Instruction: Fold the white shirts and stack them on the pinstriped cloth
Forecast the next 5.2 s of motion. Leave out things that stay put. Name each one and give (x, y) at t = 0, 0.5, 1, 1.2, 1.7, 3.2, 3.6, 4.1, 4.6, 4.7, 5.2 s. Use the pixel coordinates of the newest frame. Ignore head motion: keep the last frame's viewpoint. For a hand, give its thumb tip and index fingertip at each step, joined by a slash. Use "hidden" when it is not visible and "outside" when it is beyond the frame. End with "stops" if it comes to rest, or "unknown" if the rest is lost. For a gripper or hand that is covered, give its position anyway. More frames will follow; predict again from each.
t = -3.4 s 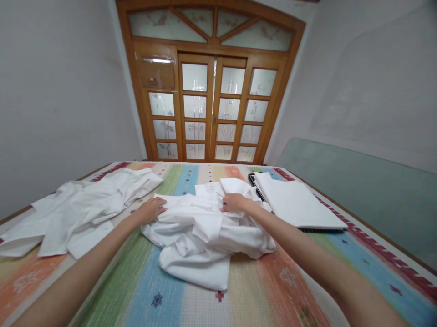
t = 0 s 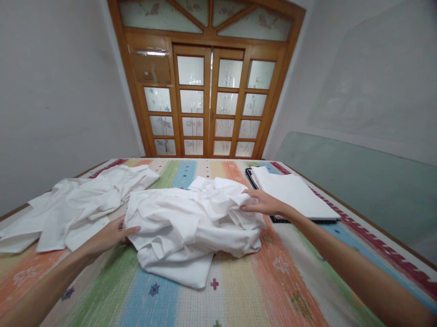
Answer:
white button-up shirt: (193, 225) (186, 211) (196, 229) (199, 231) (201, 231) (202, 232) (202, 229) (203, 231) (208, 233) stops
right hand: (242, 206)/(238, 205) (300, 148)/(294, 154) (299, 183)/(299, 185) (288, 176)/(281, 175) (217, 189)/(220, 191) (248, 185)/(241, 183) (254, 181)/(245, 178) (251, 182)/(248, 184) (260, 185)/(258, 186) (256, 184)/(253, 185) (208, 194)/(206, 194)

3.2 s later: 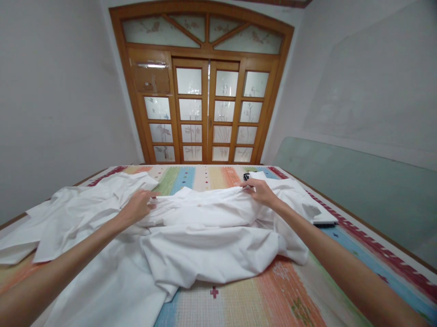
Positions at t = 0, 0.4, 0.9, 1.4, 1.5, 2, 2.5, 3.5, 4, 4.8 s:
left hand: (155, 205)/(161, 199) (154, 196)/(152, 197) (187, 204)/(188, 197) (205, 199)/(198, 202) (203, 198)/(195, 201) (200, 197)/(200, 199) (196, 197)/(191, 202) (182, 206)/(173, 209) (174, 205)/(160, 210) (150, 203)/(146, 211)
right hand: (246, 190)/(239, 188) (251, 186)/(243, 183) (248, 187)/(246, 189) (257, 190)/(255, 191) (254, 189)/(251, 190) (207, 199)/(204, 200) (215, 199)/(219, 203) (238, 199)/(232, 203) (251, 196)/(247, 200) (259, 193)/(262, 196)

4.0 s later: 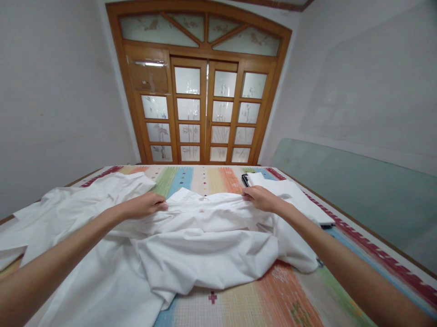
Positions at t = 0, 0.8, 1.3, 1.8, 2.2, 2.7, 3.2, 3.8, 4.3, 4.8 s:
white button-up shirt: (205, 243) (202, 239) (198, 236) (199, 229) (198, 225) (198, 228) (199, 231) (200, 231) (201, 232) (202, 235)
left hand: (171, 207)/(156, 213) (146, 206)/(142, 214) (159, 181)/(155, 182) (172, 176)/(171, 176) (179, 182)/(175, 174) (184, 183)/(182, 185) unknown
right hand: (249, 198)/(246, 202) (257, 196)/(261, 198) (239, 186)/(237, 185) (233, 176)/(232, 175) (232, 179)/(230, 177) (219, 180)/(221, 183) (217, 182)/(221, 184) (218, 182)/(221, 184) (218, 182)/(221, 184) (213, 190)/(221, 184)

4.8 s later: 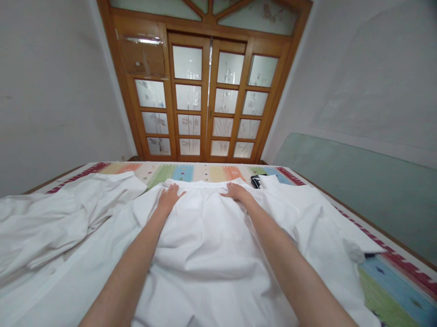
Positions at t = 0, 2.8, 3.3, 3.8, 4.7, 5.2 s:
white button-up shirt: (205, 253) (194, 252) (204, 251) (205, 258) (206, 253) (201, 257)
right hand: (218, 195)/(226, 188) (189, 194)/(192, 187) (188, 194)/(191, 187) (183, 189)/(188, 185) (194, 186)/(194, 189) unknown

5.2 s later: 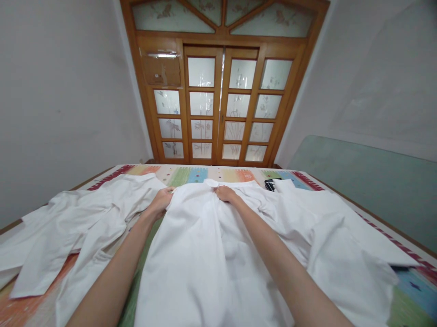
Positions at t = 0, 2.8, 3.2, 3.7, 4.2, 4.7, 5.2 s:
white button-up shirt: (218, 253) (213, 251) (215, 250) (216, 245) (217, 243) (217, 242) (217, 247)
left hand: (186, 193)/(183, 192) (83, 188)/(88, 184) (187, 197)/(189, 192) (191, 189)/(191, 188) (187, 186)/(188, 187) (181, 182)/(183, 183) (192, 190)/(191, 189)

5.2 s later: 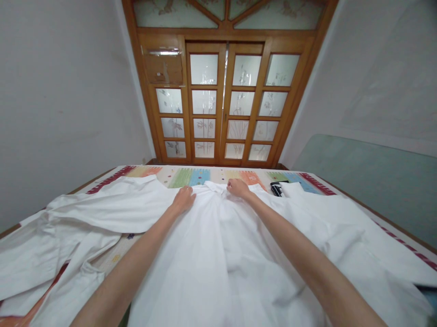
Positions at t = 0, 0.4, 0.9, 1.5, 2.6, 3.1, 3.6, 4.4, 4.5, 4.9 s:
white button-up shirt: (220, 254) (225, 257) (225, 257) (228, 266) (221, 268) (220, 265) (218, 270) (221, 274) stops
left hand: (194, 194)/(192, 192) (212, 227)/(207, 218) (206, 224)/(201, 210) unknown
right hand: (230, 188)/(228, 188) (315, 222)/(313, 220) (389, 276)/(390, 261) (410, 278)/(403, 266) unknown

